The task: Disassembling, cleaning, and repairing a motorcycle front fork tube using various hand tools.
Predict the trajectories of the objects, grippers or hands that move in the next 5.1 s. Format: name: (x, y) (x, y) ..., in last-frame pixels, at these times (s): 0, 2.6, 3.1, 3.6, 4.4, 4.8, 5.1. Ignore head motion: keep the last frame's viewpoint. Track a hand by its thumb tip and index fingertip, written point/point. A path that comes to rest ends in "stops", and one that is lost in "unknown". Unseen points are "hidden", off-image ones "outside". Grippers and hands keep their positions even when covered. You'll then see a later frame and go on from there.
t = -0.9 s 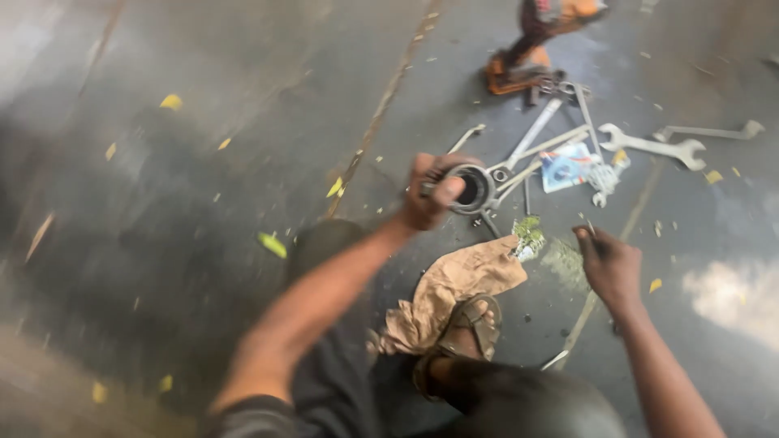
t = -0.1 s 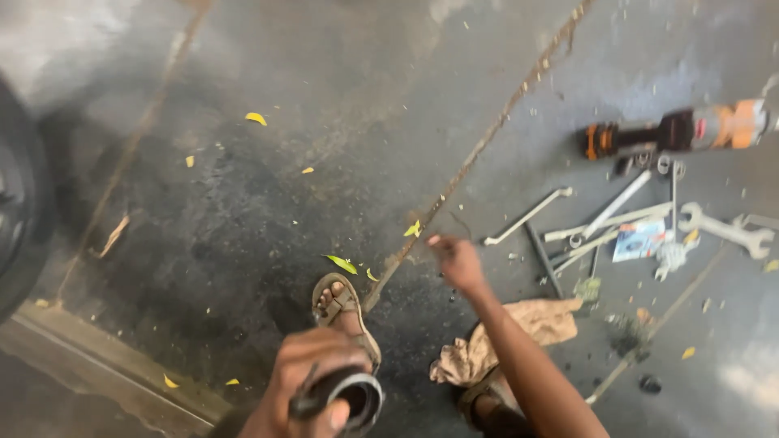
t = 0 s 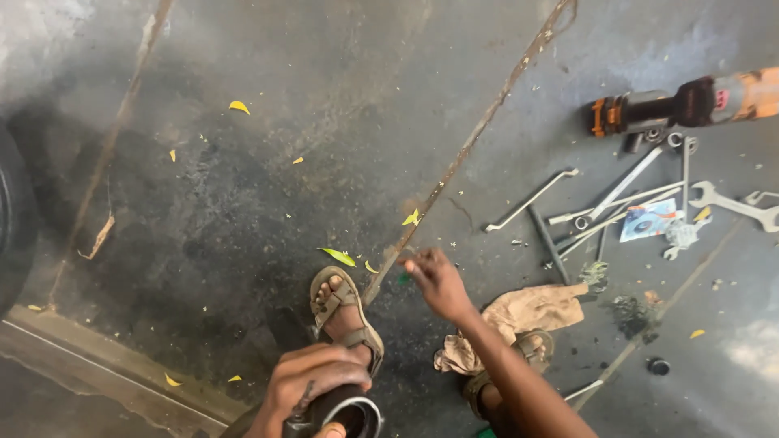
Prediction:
black motorcycle fork tube: (341, 411) hidden hidden (465, 234) (579, 338) (612, 368) (624, 416)
short green-handled screwdriver: (405, 275) hidden hidden (454, 192) hidden hidden (669, 385)

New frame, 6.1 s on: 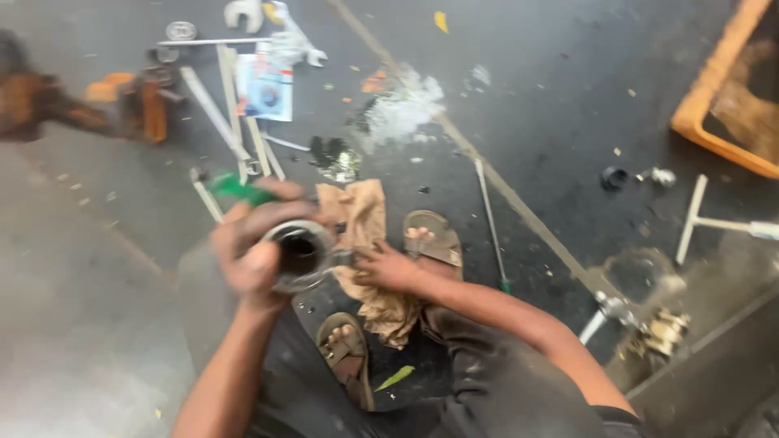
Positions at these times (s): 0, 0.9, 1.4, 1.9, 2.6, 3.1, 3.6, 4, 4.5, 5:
black motorcycle fork tube: (297, 254) (370, 315) (336, 294) (287, 307) (304, 298) (352, 275) (357, 303) (377, 271) (372, 234) (304, 293)
tan cloth rag: (365, 249) (365, 249) (365, 249) (365, 249) (381, 266) (428, 291) (297, 308) (326, 305) (415, 264) (394, 248)
short green-handled screwdriver: (234, 190) (513, 215) (555, 298) stops
long green-handled screwdriver: (492, 229) (492, 229) (475, 213) (521, 272) (487, 336) stops
left hand: (267, 248)/(306, 208) (350, 296)/(377, 289) (312, 269)/(345, 265) (240, 297)/(300, 273) (256, 293)/(315, 265) (315, 259)/(360, 252) (327, 245)/(366, 231) (342, 216)/(371, 202) (338, 216)/(359, 215) (270, 279)/(319, 269)
right hand: (375, 287)/(348, 275) (506, 207)/(502, 198) (481, 248)/(487, 238) (524, 256)/(517, 232) (390, 300)/(376, 280) (456, 273)/(467, 251) (331, 290)/(319, 298) (342, 273)/(346, 252) (486, 225)/(491, 185) (512, 219)/(526, 207)

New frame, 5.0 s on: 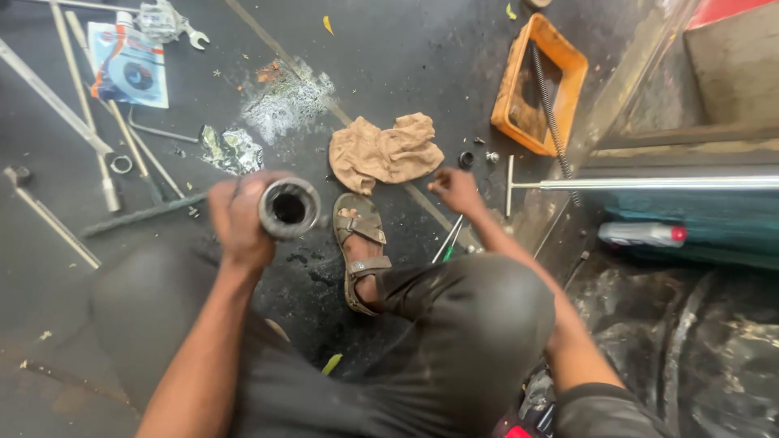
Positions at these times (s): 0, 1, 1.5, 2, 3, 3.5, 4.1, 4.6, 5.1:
black motorcycle fork tube: (290, 208) (276, 220) (352, 182) (354, 179) (349, 178) (358, 177) (371, 204) (369, 203) (324, 244)
tan cloth rag: (383, 151) (431, 115) (466, 36) (280, 100) (97, 46) (63, 63) (194, 152) (335, 103) (416, 173)
left hand: (258, 185)/(299, 188) (250, 191)/(286, 202) (325, 158)/(350, 164) (336, 162)/(351, 160) (338, 153)/(355, 154) (327, 148)/(334, 155) (356, 179)/(368, 187) (354, 168)/(369, 184) (322, 220)/(315, 212)
right hand: (427, 184)/(435, 175) (434, 167)/(443, 168) (519, 170)/(514, 168) (362, 180)/(354, 164) (386, 189)/(363, 184) (356, 139)/(353, 133) (417, 214)/(402, 211) (404, 178)/(418, 164) (383, 167)/(388, 141)

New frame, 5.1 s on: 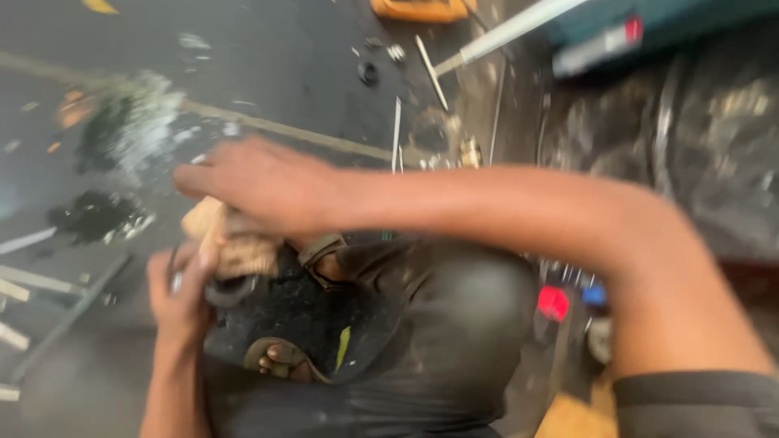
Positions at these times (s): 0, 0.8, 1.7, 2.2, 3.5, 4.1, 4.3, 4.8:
black motorcycle fork tube: (229, 285) (215, 266) (175, 258) (189, 291) (202, 220) (180, 233) (167, 241) (168, 264)
tan cloth rag: (231, 241) (205, 202) (141, 210) (167, 239) (109, 214) (74, 216) (81, 217) (81, 217)
short green-handled screwdriver: hidden (397, 146) (111, 233) (85, 246) (147, 274) (144, 292) (163, 212) (241, 177)
left hand: (209, 265)/(200, 254) (187, 259)/(165, 254) (121, 241)/(172, 246) (129, 244)/(174, 269) (137, 207)/(177, 213) (113, 220)/(176, 206) (105, 226)/(168, 209) (99, 239)/(171, 228)
right hand: (216, 209)/(200, 174) (391, 173)/(395, 165) (237, 231)/(192, 216) (184, 209)/(163, 211) (242, 262)/(227, 227) (251, 253)/(242, 224) (231, 199)/(226, 182) (254, 168)/(261, 164)

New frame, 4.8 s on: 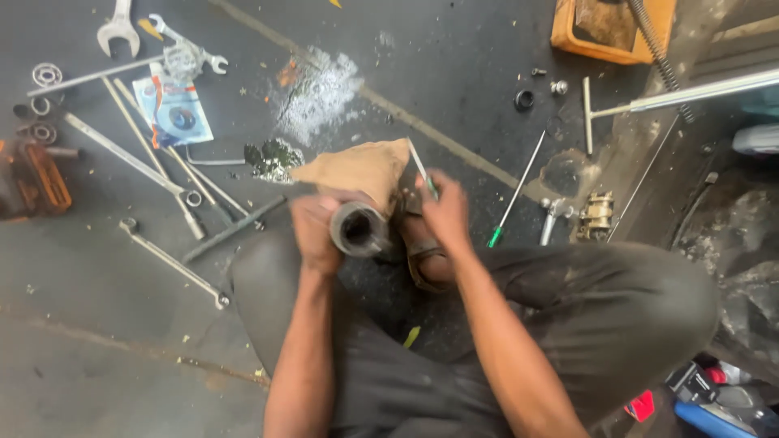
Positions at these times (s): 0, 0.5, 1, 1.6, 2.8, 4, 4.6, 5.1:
black motorcycle fork tube: (358, 229) (418, 238) (384, 211) (370, 230) (352, 210) (349, 195) (358, 203) (354, 216)
tan cloth rag: (363, 173) (369, 188) (394, 381) (375, 308) (357, 260) (325, 219) (339, 235) (314, 283)
short green-handled screwdriver: (426, 179) (381, 186) (482, 193) (382, 177) (400, 217) (368, 198) (405, 197) (390, 195)
left hand: (327, 191)/(366, 201) (402, 214)/(416, 214) (362, 188)/(375, 156) (354, 187)/(365, 184) (334, 173)/(351, 182) (318, 172)/(332, 171) (320, 169)/(343, 180) (344, 184)/(350, 198)
right hand: (419, 175)/(422, 173) (383, 196)/(380, 185) (460, 213)/(459, 211) (381, 192)/(384, 174) (410, 213)/(401, 195) (399, 254)/(397, 225) (395, 187)/(393, 181) (364, 196)/(369, 178)

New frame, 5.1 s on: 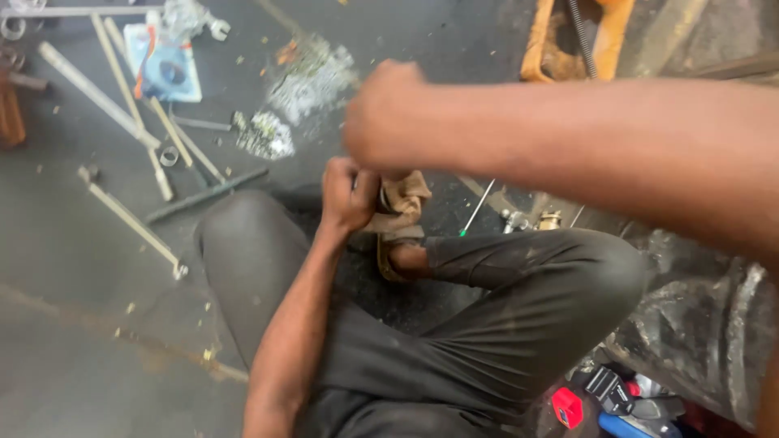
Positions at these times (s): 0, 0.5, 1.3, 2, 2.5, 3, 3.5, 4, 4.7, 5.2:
black motorcycle fork tube: (379, 201) (360, 162) (331, 168) (351, 170) (359, 158) (358, 165) (358, 165) (347, 170) (347, 189) (350, 168)
tan cloth rag: (404, 201) (372, 133) (322, 117) (377, 198) (399, 157) (387, 159) (381, 151) (368, 155) (366, 166) (388, 159)
short green-handled screwdriver: (427, 172) (416, 165) hidden hidden (438, 178) (433, 189) (415, 175) (393, 182) (453, 205) (420, 112)
left hand: (374, 169)/(375, 185) (332, 138)/(335, 142) (307, 128)/(309, 141) (342, 147)/(353, 154) (333, 138)/(358, 144) (333, 141)/(358, 148) (332, 141)/(357, 148) (331, 141)/(353, 156) (347, 156)/(356, 164) (332, 138)/(357, 151)
right hand: (403, 172)/(408, 157) (416, 167)/(416, 154) (361, 168)/(358, 153) (383, 163)/(402, 159) (439, 199)/(430, 180) (422, 188)/(417, 170) (416, 180)/(409, 165) (403, 188)/(394, 171) (481, 215)/(453, 186) (395, 131)/(393, 123)

